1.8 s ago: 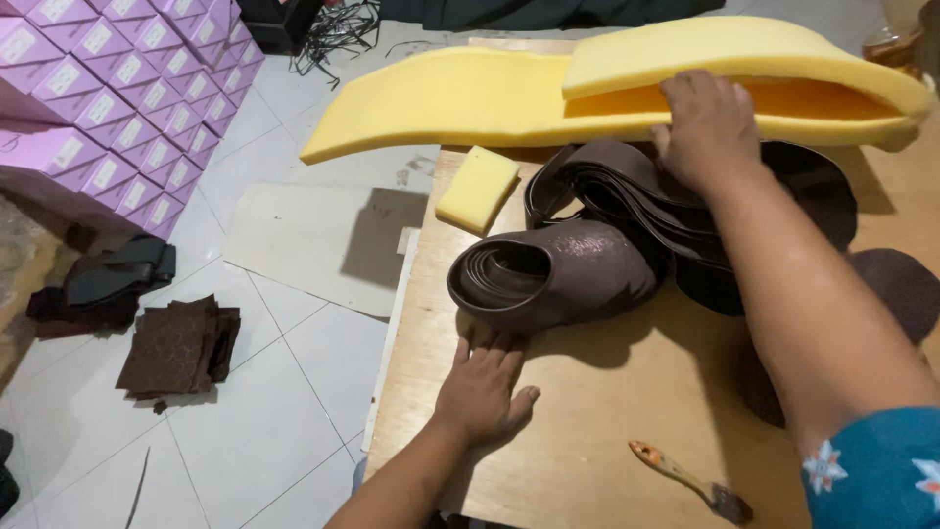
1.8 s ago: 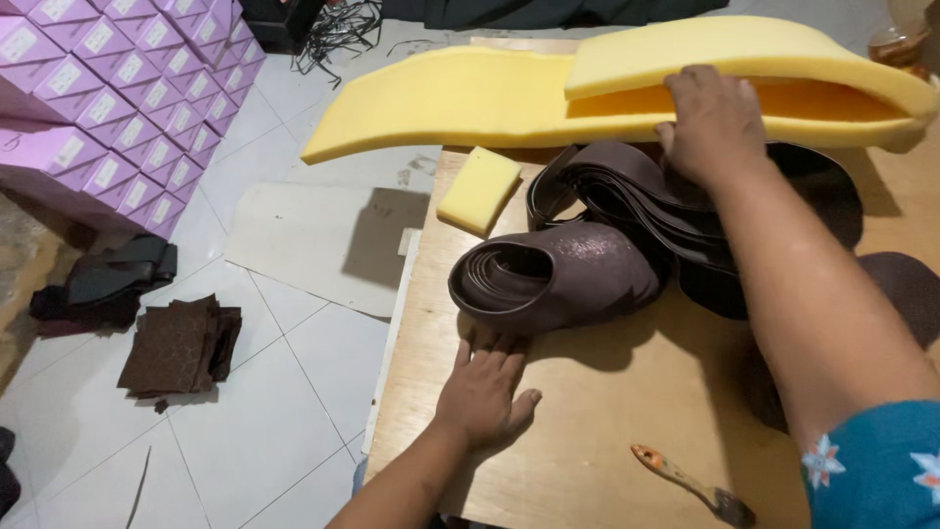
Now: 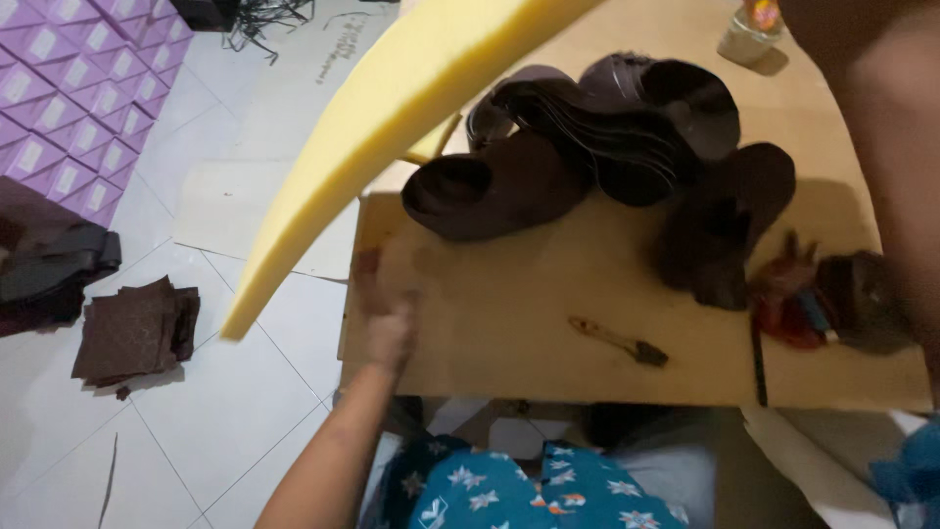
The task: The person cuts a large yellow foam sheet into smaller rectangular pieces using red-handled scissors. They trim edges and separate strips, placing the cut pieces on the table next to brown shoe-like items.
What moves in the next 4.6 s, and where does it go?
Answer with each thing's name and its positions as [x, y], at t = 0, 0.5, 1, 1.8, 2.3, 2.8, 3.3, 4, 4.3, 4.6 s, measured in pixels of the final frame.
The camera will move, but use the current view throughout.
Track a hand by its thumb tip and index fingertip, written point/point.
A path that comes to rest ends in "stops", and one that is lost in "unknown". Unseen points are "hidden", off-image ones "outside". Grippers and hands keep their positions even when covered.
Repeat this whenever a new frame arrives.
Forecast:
large yellow foam sheet: hidden [654, 197] [610, 238] [655, 197] [607, 197] [643, 215] [648, 179] [645, 178] [656, 180] [664, 178]
small yellow foam rectangle: [433, 143] [433, 143] [433, 143] [433, 143] [433, 143] [433, 143] [433, 143] [422, 120] [422, 117] [385, 59]
left hand: [418, 274]/[371, 232] [212, 394]/[261, 350] [260, 413]/[275, 393] [360, 363]/[354, 323] [368, 341]/[363, 312] [367, 348]/[344, 325] [371, 351]/[328, 328] [424, 136]/[393, 106] [436, 146]/[391, 113] [411, 93]/[385, 82]

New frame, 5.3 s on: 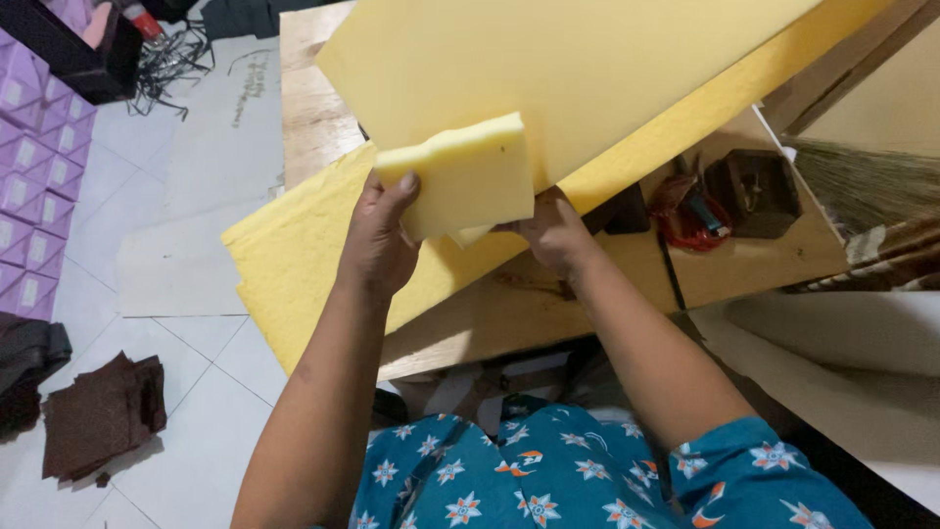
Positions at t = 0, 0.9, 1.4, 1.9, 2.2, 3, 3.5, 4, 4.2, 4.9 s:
large yellow foam sheet: [551, 103] [569, 82] [587, 79] [562, 112] [565, 113] [552, 127] [537, 128] [541, 126] [547, 123] [556, 127]
small yellow foam rectangle: [458, 176] [521, 168] [526, 103] [496, 153] [499, 149] [488, 163] [470, 170] [467, 161] [482, 160] [486, 177]
left hand: [408, 185]/[414, 157] [463, 154]/[471, 135] [443, 167]/[428, 136] [423, 151]/[459, 124] [425, 150]/[479, 137] [414, 156]/[462, 137] [479, 199]/[445, 158] [479, 187]/[406, 122] [489, 185]/[415, 125] [489, 201]/[411, 168]
right hand: [494, 192]/[488, 169] [541, 175]/[580, 85] [576, 133]/[576, 123] [555, 178]/[550, 163] [552, 178]/[551, 162] [538, 189]/[540, 177] [520, 198]/[525, 185] [572, 177]/[553, 181] [577, 177]/[558, 171] [578, 196]/[557, 187]

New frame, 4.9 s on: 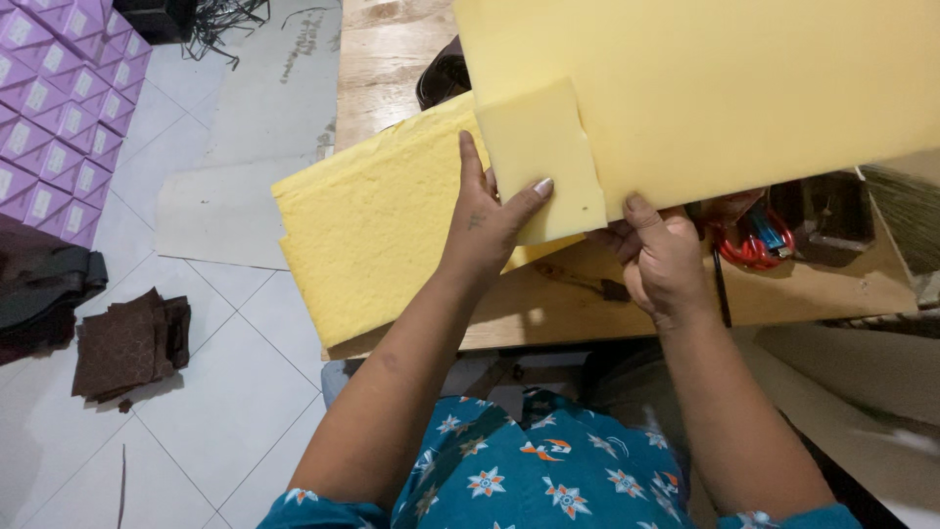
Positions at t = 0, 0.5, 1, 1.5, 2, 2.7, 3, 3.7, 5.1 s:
large yellow foam sheet: [624, 118] [633, 120] [640, 111] [619, 114] [600, 96] [592, 110] [588, 109] [583, 118] [578, 124]
small yellow foam rectangle: [540, 162] [533, 149] [519, 157] [512, 157] [517, 157] [505, 169] [504, 171] [498, 181] [476, 186]
large red-handled scissors: [743, 235] [743, 235] [743, 235] [743, 235] [742, 215] [665, 304] [596, 323] [578, 334] [490, 178]
teal thread spool: [767, 231] [767, 231] [769, 223] [710, 242] stops
left hand: [543, 187]/[464, 142] [539, 174]/[488, 115] [523, 179]/[498, 132] [519, 176]/[501, 144] [520, 177]/[493, 142] [507, 186]/[479, 159] [505, 187]/[477, 159] [500, 198]/[473, 167] [484, 207]/[455, 179]
right hand: [635, 194]/[613, 182] [656, 256]/[655, 246] [752, 227]/[771, 219] [713, 207]/[733, 214] [732, 220]/[770, 221] [637, 348]/[653, 333] [595, 358]/[602, 345] [574, 362]/[587, 344] [511, 203]/[542, 184]

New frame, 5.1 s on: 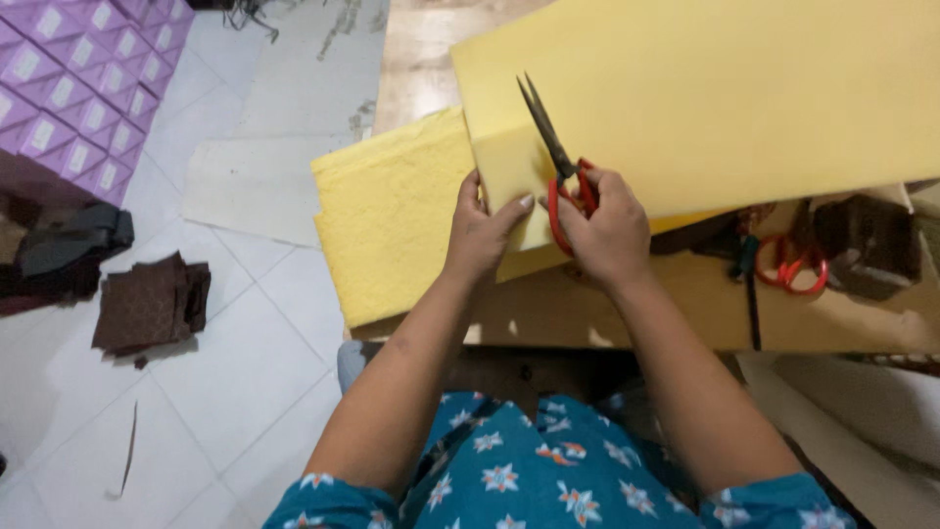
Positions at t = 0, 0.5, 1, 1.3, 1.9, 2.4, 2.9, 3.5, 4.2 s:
large yellow foam sheet: [632, 125] [647, 104] [672, 106] [676, 109] [674, 107] [673, 111] [673, 111] [678, 125] [680, 129]
small yellow foam rectangle: [517, 179] [547, 140] [581, 129] [577, 128] [572, 130] [546, 168] [577, 180] [584, 200] [583, 146]
large red-handled scissors: [564, 169] [638, 304] [662, 294] [665, 290] [668, 287] [681, 286] [690, 286] [774, 216] [791, 227]
left hand: [524, 200]/[496, 169] [549, 160]/[529, 133] [573, 148]/[561, 130] [569, 145]/[565, 134] [556, 145]/[541, 124] [507, 171]/[544, 146] [569, 177]/[564, 153] [583, 194]/[574, 159] [549, 128]/[564, 118]
right hand: [553, 200]/[586, 183] [627, 324]/[620, 304] [656, 317]/[645, 316] [662, 318]/[650, 307] [664, 317]/[658, 313] [680, 314]/[668, 315] [681, 317]/[677, 311] [693, 218]/[727, 196] [705, 209]/[733, 197]

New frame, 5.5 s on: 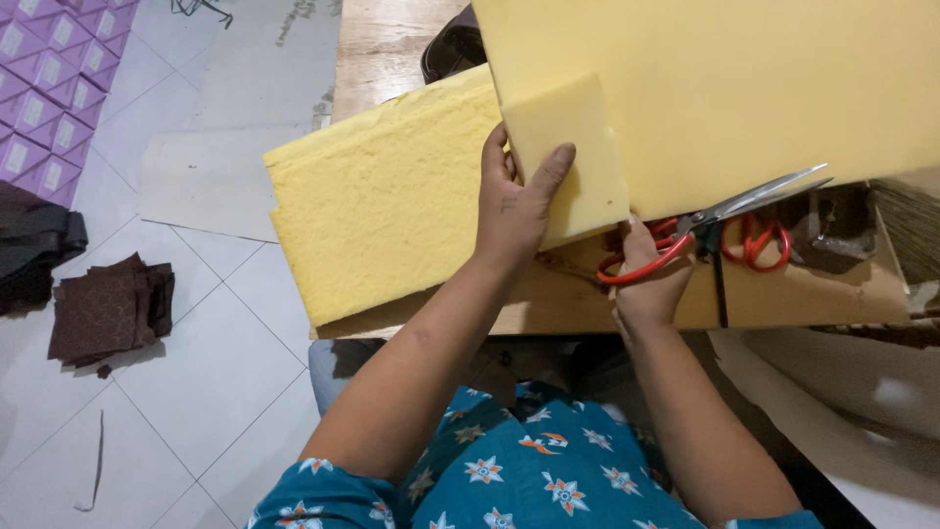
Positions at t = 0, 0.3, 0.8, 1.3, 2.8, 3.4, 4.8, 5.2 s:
large yellow foam sheet: [639, 125] [635, 125] [617, 103] [615, 100] [615, 109] [615, 109] [632, 116] [629, 121]
small yellow foam rectangle: [568, 159] [567, 167] [528, 125] [521, 112] [514, 129] [473, 171] [470, 151] [470, 151]
large red-handled scissors: [698, 220] [694, 228] [629, 292] [618, 282] [629, 277] [677, 272] [657, 294] [657, 281]
left hand: [566, 152]/[523, 119] [569, 165]/[495, 103] [527, 116]/[468, 64] [525, 101]/[466, 44] [470, 112]/[488, 102] [445, 152]/[449, 149] [580, 176]/[567, 139] [586, 182]/[573, 144]
right hand: [631, 215]/[639, 200] [629, 224]/[639, 215] [603, 315]/[607, 287] [605, 306]/[608, 304] [618, 305]/[627, 295] [655, 299]/[664, 298] [642, 320]/[646, 305] [639, 307]/[648, 300]

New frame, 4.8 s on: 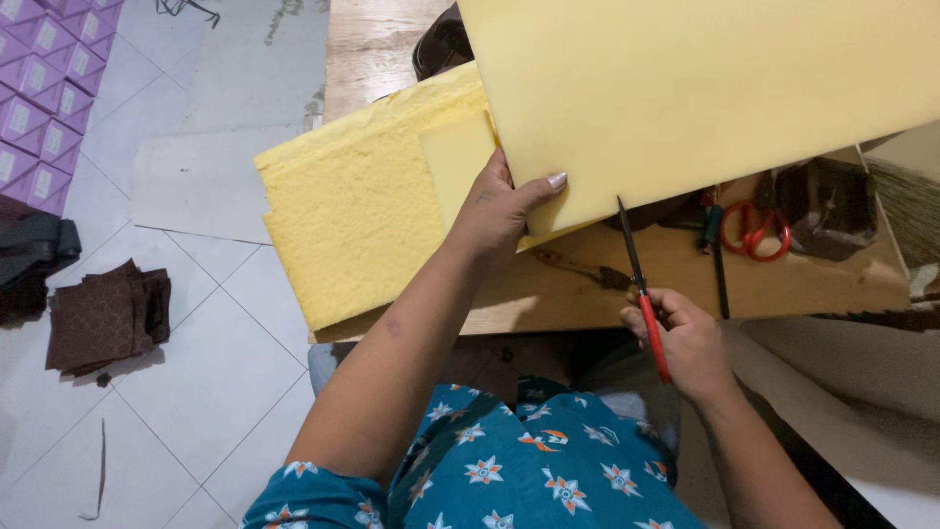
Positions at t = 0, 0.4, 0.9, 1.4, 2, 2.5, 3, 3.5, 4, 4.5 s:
large yellow foam sheet: [609, 118] [607, 122] [600, 128] [583, 132] [577, 103] [569, 103] [577, 100] [581, 102] [584, 165] [580, 177]
large red-handled scissors: [642, 289] [641, 277] [637, 263] [622, 261] [579, 206] [569, 209] [578, 201] [584, 207] [599, 299] [594, 318]
left hand: [560, 177]/[548, 141] [567, 183]/[554, 145] [566, 192]/[553, 155] [548, 194]/[537, 159] [516, 148]/[493, 107] [504, 151]/[483, 110] [516, 151]/[494, 102] [520, 146]/[496, 97] [533, 233]/[502, 183] [526, 255]/[503, 206]
right hand: [627, 316]/[632, 301] [624, 303]/[633, 296] [620, 285]/[635, 285] [607, 285]/[616, 286] [569, 231]/[578, 236] [558, 234]/[565, 240] [564, 225]/[577, 234] [570, 235]/[576, 242] [586, 327]/[591, 329] [578, 347]/[592, 350]

